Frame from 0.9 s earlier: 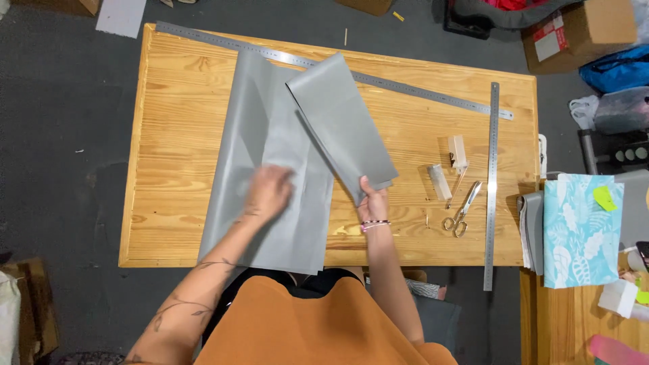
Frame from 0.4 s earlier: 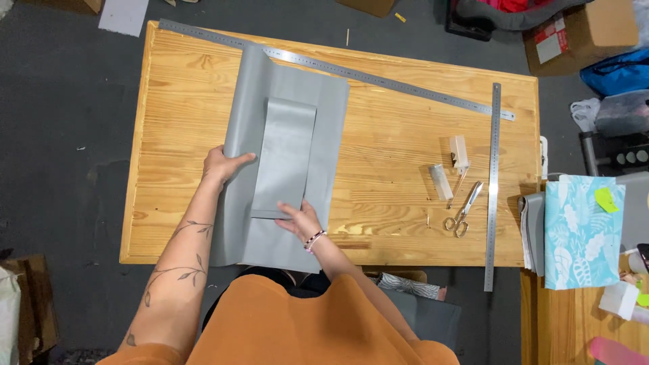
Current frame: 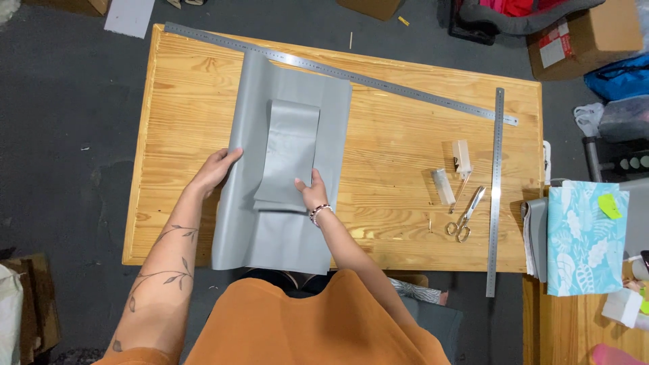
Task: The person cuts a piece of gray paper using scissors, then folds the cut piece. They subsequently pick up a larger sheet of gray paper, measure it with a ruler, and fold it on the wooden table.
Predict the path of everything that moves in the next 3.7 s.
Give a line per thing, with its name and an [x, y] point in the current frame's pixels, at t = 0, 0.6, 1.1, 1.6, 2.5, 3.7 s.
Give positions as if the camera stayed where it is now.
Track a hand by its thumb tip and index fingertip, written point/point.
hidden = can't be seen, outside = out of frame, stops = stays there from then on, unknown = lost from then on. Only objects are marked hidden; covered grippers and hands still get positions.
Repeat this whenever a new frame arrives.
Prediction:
large gray paper sheet: [266, 164] [272, 166] [271, 167] [294, 150] [276, 171] [276, 166]
small folded gray paper piece: [289, 155] [304, 155] [306, 158] [417, 111] [281, 171] [285, 174]
left hand: [244, 150]/[238, 152] [210, 173]/[235, 163] [228, 197]/[245, 181] [248, 186]/[247, 195] [215, 171]/[246, 193] [229, 181]/[227, 191]
right hand: [298, 180]/[312, 170] [312, 182]/[319, 166] [314, 180]/[321, 168] [419, 119]/[437, 102] [311, 144]/[299, 143] [274, 207]/[287, 202]

